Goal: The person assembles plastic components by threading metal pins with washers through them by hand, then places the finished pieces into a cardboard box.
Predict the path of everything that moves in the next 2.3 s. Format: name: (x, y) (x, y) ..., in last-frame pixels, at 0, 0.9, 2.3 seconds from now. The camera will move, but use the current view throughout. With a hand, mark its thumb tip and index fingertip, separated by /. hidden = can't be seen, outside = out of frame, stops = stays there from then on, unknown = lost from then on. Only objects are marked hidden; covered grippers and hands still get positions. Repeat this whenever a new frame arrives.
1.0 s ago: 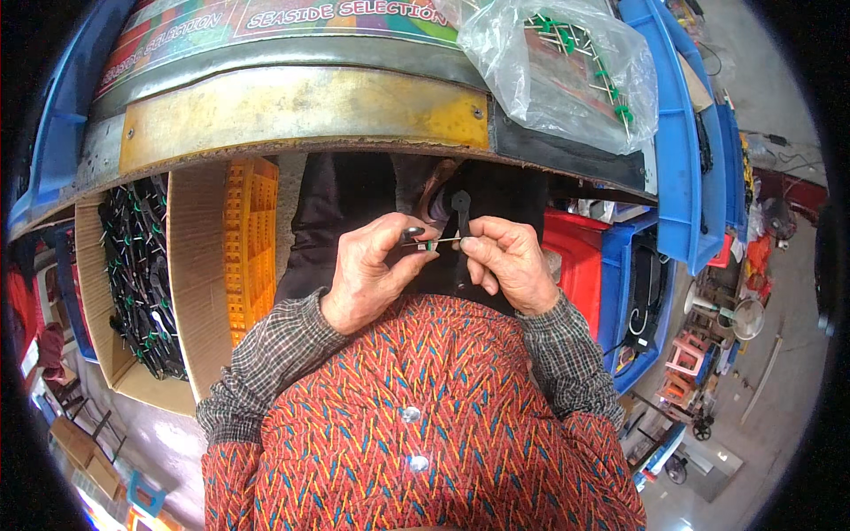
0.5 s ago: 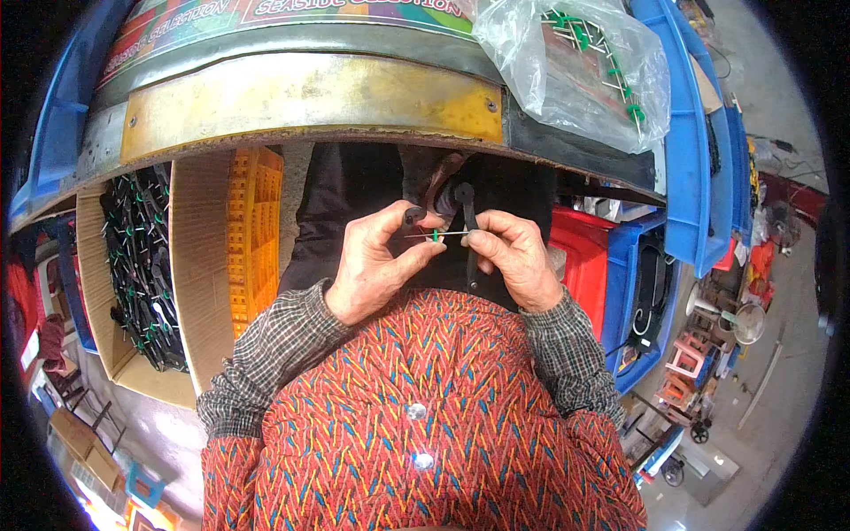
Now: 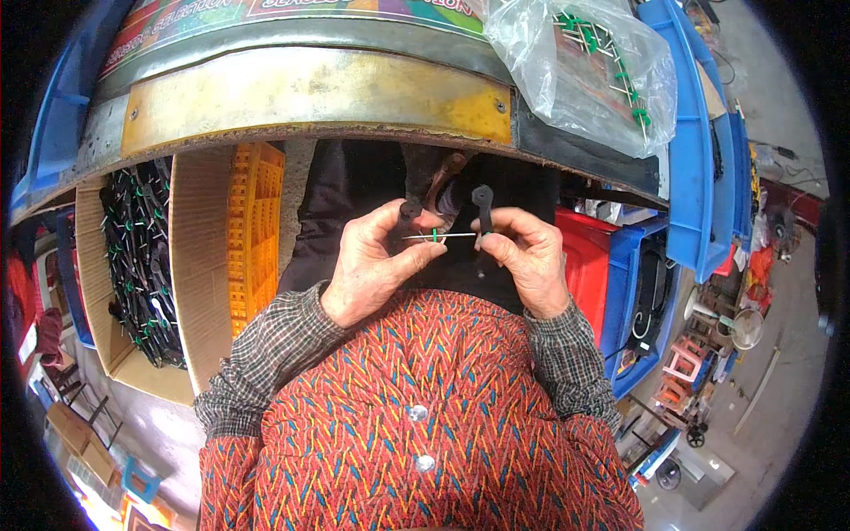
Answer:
black plastic link arm: (402, 227) (402, 244) (424, 242)
metal pin with green washer: (436, 235) (439, 257) (458, 253)
black plastic link arm: (485, 227) (507, 240) (521, 253)
left hand: (438, 250)/(437, 225) (438, 272)/(437, 246) (464, 268)/(462, 243)
right hand: (477, 242)/(475, 232) (504, 260)/(503, 231) (496, 264)/(500, 247)

